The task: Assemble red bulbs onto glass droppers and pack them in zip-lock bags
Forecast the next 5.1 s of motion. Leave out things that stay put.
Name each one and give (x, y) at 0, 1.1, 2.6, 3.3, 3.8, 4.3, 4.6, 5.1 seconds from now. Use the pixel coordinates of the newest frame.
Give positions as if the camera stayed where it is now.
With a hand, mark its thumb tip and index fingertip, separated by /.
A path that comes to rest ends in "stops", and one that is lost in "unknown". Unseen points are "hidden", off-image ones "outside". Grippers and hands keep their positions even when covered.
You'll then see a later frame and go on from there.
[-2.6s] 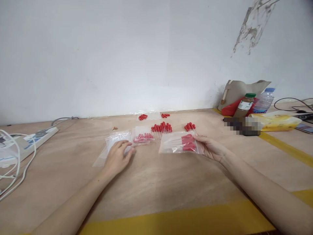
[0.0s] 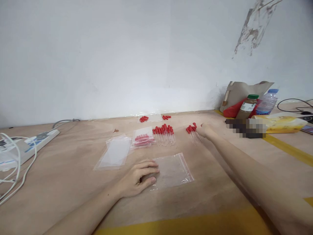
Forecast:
red-bulb glass dropper: hidden (189, 163) (175, 166) stops
bunch of red-bulb droppers: (191, 133) (191, 133) (191, 133) (191, 133) (179, 134) stops
red-bulb glass dropper: hidden hidden hidden hidden hidden (185, 130) (185, 130) (197, 130)

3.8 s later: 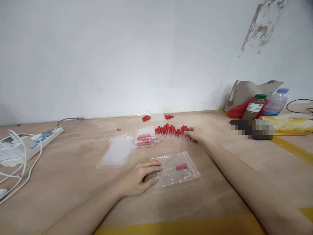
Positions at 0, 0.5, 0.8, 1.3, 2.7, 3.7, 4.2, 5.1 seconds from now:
red-bulb glass dropper: hidden (188, 130) (188, 130) (200, 130) (178, 169) hidden hidden hidden
red-bulb glass dropper: hidden hidden hidden hidden hidden hidden (204, 149) (178, 163)
right hand: (183, 133)/(184, 133) (186, 132)/(186, 130) (186, 131)/(186, 129) (195, 133)/(201, 123) (187, 166)/(188, 169) unknown

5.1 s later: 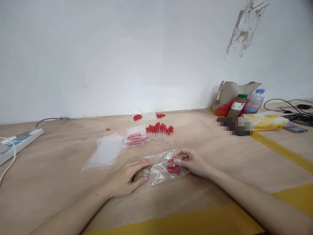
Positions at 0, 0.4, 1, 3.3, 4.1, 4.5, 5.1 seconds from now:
red-bulb glass dropper: hidden hidden (172, 132) (164, 164) hidden hidden hidden
red-bulb glass dropper: hidden hidden hidden (182, 129) (174, 157) (165, 158) hidden
right hand: (174, 160)/(176, 161) (180, 148)/(182, 148) (170, 128)/(172, 128) (178, 131)/(179, 125) (178, 159)/(179, 155) (176, 153)/(175, 154) (177, 150)/(179, 153)

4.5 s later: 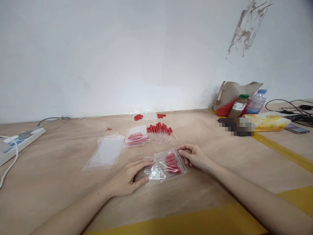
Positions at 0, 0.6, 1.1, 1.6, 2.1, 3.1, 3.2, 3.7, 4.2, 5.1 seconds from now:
clear zip-lock bag: (165, 166) (169, 165) (193, 128) (188, 132) stops
clear zip-lock bag: (109, 151) (109, 151) (111, 147) (111, 145) (143, 156) (161, 165) (160, 165) (161, 163) (162, 164) (165, 165)
red-bulb glass dropper: (173, 133) (173, 133) (173, 133) (173, 133) (172, 134) (185, 148) (185, 148) (175, 159) (170, 161) (169, 172)
left hand: (147, 178)/(155, 163) (148, 176)/(155, 162) (115, 148)/(111, 142) (113, 151)/(112, 155) (133, 167)/(141, 153) (149, 184)/(157, 167) (149, 184)/(157, 167) (149, 176)/(157, 162) (149, 176)/(157, 163) (149, 178)/(158, 172)
right hand: (177, 153)/(176, 154) (178, 151)/(180, 153) (203, 126)/(200, 125) unknown

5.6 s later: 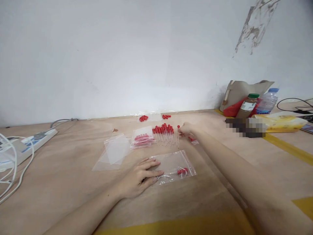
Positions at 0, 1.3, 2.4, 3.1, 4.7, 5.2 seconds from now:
red-bulb glass dropper: (179, 132) (181, 164) (174, 169) (174, 169) hidden hidden
red-bulb glass dropper: hidden hidden (179, 130) (195, 148) (171, 165) (171, 165)
left hand: (156, 179)/(164, 173) (156, 178)/(163, 164) (155, 178)/(164, 171) stops
right hand: (174, 130)/(176, 130) (186, 165)/(185, 162) (177, 131)/(178, 130) (196, 144)/(199, 138) unknown

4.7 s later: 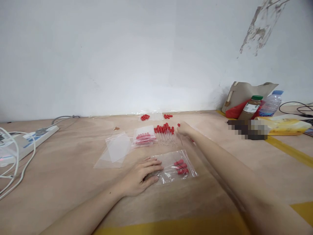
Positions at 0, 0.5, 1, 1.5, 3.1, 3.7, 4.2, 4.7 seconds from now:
red-bulb glass dropper: hidden (209, 133) (198, 146) (184, 157) hidden hidden hidden hidden
red-bulb glass dropper: hidden hidden hidden hidden (179, 128) (197, 145) (184, 155) (175, 159)
left hand: (159, 178)/(166, 168) (158, 178)/(166, 169) (158, 178)/(165, 169) (158, 177)/(163, 162) (158, 179)/(165, 167) (158, 178)/(165, 167) (158, 177)/(164, 163) (159, 178)/(164, 162)

